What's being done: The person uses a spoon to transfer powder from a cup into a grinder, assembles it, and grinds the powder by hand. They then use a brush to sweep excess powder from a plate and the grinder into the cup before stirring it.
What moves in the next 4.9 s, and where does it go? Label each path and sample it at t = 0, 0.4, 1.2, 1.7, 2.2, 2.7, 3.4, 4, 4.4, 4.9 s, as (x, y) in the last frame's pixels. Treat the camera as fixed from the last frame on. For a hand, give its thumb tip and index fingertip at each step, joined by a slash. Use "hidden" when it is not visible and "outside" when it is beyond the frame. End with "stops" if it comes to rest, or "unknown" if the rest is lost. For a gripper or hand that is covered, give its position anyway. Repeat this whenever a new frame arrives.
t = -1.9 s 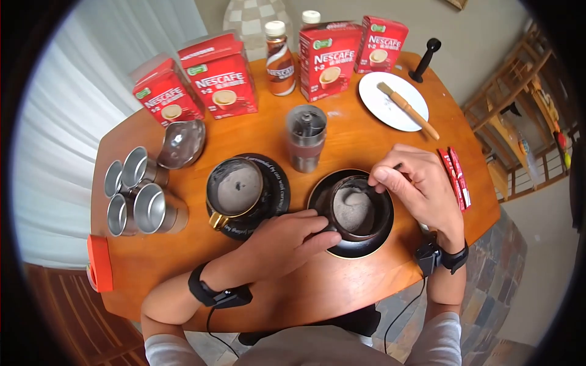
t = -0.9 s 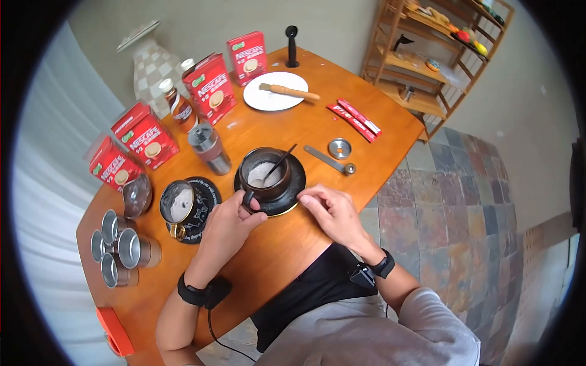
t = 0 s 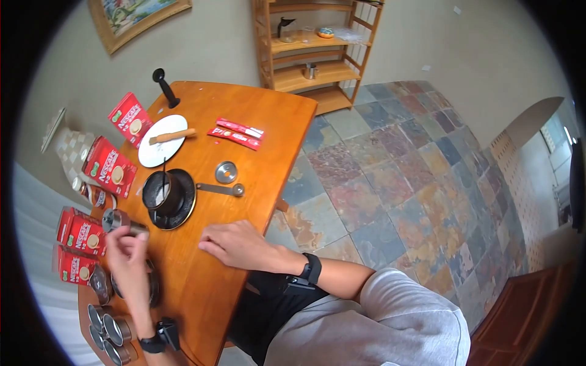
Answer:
black-handled spoon: (164, 177) (164, 177) (164, 177) (164, 177) (164, 177) (164, 177) (159, 187) (160, 196) (149, 173) (105, 246)
steel grinder body with brown band: (124, 225) (124, 225) (117, 237) (158, 270) (170, 259) (171, 257) (167, 260) (155, 269) stops
left hand: (140, 235)/(127, 230) (117, 217)/(97, 203) (117, 238)/(101, 221) (169, 276)/(144, 257) (183, 274)/(162, 256) (183, 275)/(163, 255) (183, 277)/(163, 257) (169, 284)/(144, 257) (135, 315)/(109, 297) (130, 299)/(131, 301)
right hand: (202, 245)/(206, 242) (202, 246)/(207, 244) (204, 247)/(210, 245) (202, 246)/(208, 244) (203, 243)/(210, 241) (169, 173)/(176, 153) (153, 184)/(156, 183) (159, 194)/(158, 190) (144, 172)/(148, 175) (95, 236)/(102, 240)

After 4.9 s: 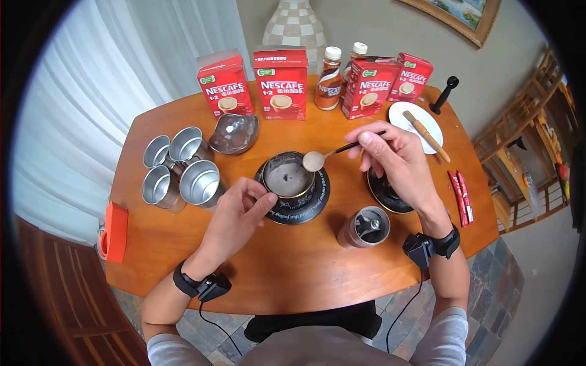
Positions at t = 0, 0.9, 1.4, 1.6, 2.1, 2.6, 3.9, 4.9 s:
black-handled spoon: (342, 148) (301, 165) (301, 168) (301, 169) (302, 171) (306, 171) (310, 170) (323, 171)
black cup with gold handle: (289, 179) (294, 175) (299, 184) (303, 187) (301, 184) (301, 184) (308, 186) (301, 180)
left hand: (273, 197)/(263, 193) (283, 196)/(277, 207) (288, 207)/(281, 210) (288, 210)/(282, 211) (289, 206)/(282, 212) (289, 206)/(283, 211) (290, 213)/(279, 210) (287, 205)/(278, 210)
right hand: (361, 136)/(347, 142) (317, 175)/(313, 171) (319, 180)/(312, 174) (323, 174)/(317, 164) (320, 186)/(312, 173) (325, 180)/(318, 170) (325, 184)/(321, 177) (327, 165)/(322, 173)

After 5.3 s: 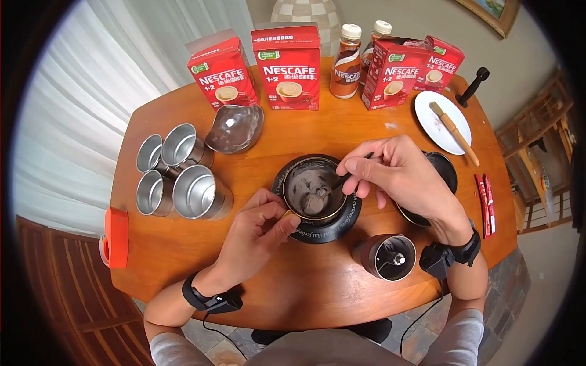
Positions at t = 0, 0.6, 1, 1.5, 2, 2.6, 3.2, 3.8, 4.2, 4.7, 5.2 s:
black-handled spoon: (340, 181) (341, 179) (340, 172) (341, 169) (343, 169) (343, 166) (355, 156) (410, 190) (412, 211) (395, 244) (392, 255)
steel grinder body with brown band: (385, 255) (385, 255) (385, 255) (378, 253) (376, 253) (354, 255) stops
left hand: (298, 219)/(290, 228) (296, 216)/(276, 219) (337, 283)/(328, 244) (374, 282)/(376, 231) (373, 276)/(374, 235) (355, 276)/(355, 233) (351, 273)/(354, 231) (351, 273)/(352, 237) (352, 274)/(352, 240) (354, 275)/(355, 233) (354, 274)/(358, 231)
right hand: (350, 164)/(342, 176) (354, 160)/(346, 171) (353, 158)/(347, 167) (355, 154)/(349, 163) (356, 154)/(348, 166) (358, 147)/(349, 158) (379, 128)/(367, 140) (444, 138)/(426, 157) (444, 181)/(431, 188) (422, 269)/(422, 245) (415, 298)/(416, 272)

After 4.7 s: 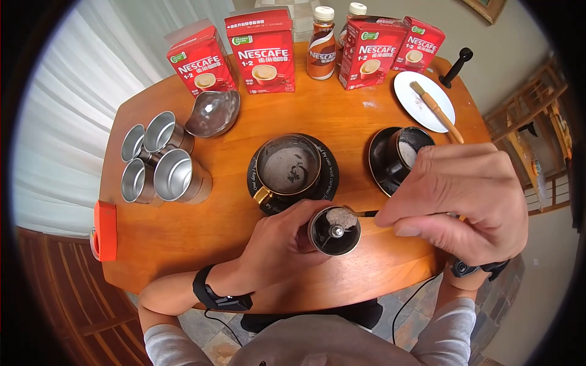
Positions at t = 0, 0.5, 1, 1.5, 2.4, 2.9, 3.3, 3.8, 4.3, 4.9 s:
black-handled spoon: (366, 214) (365, 227) (368, 233) (354, 150) (294, 161) stops
steel grinder body with brown band: (330, 231) (330, 231) (331, 230) (332, 229) (324, 228) (326, 224) (325, 206) (332, 217) (337, 208) (358, 217)
round steel grinder lid: (452, 207) (452, 207) (452, 207) (452, 207) (452, 207) (452, 207) (452, 207) (452, 206) (454, 207) (408, 226)
left hand: (333, 253)/(331, 209) (333, 252)/(333, 207) (335, 252)/(333, 206) (334, 253)/(329, 205) (336, 250)/(338, 213) (334, 245)/(334, 208) (337, 232)/(334, 193) (339, 240)/(338, 204) (338, 240)/(338, 198) (355, 246)/(353, 205)
right hand: (392, 235)/(390, 210) (390, 271)/(386, 239) (383, 283)/(378, 252) (388, 121)/(369, 129) (495, 160)/(484, 165) (469, 221)/(474, 214) (456, 215)/(465, 201) (447, 221)/(461, 195) (447, 216)/(458, 196) (393, 247)/(407, 201)

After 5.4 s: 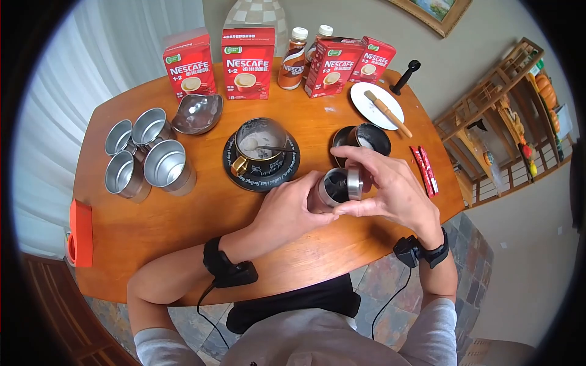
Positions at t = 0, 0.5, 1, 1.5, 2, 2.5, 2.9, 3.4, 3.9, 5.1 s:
round steel grinder lid: (354, 182) (338, 187) (329, 188) (339, 189) (338, 185) (340, 187) (339, 186) stops
right hand: (338, 216)/(340, 155) (326, 219)/(331, 166) (312, 206)/(336, 175) (339, 222)/(337, 171) (315, 206)/(344, 169) (348, 213)/(340, 163) (351, 209)/(337, 166) (330, 208)/(346, 176) (319, 193)/(338, 169) (415, 204)/(422, 210)

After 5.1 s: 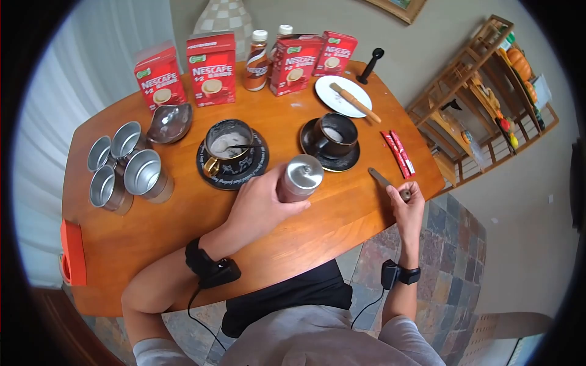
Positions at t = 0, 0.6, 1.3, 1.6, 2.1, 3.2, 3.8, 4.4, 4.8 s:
metal crank handle with knob: (386, 183) (342, 175) (346, 169) (338, 169) (343, 166) (333, 154) (341, 178) (335, 184) (338, 176)
right hand: (391, 185)/(399, 191) (359, 167)/(378, 177) (359, 158)/(374, 169) (353, 154)/(371, 164) (355, 153)/(373, 161) (334, 139)/(354, 142) (353, 176)/(366, 183) (340, 198)/(355, 189) (342, 194)/(353, 175)

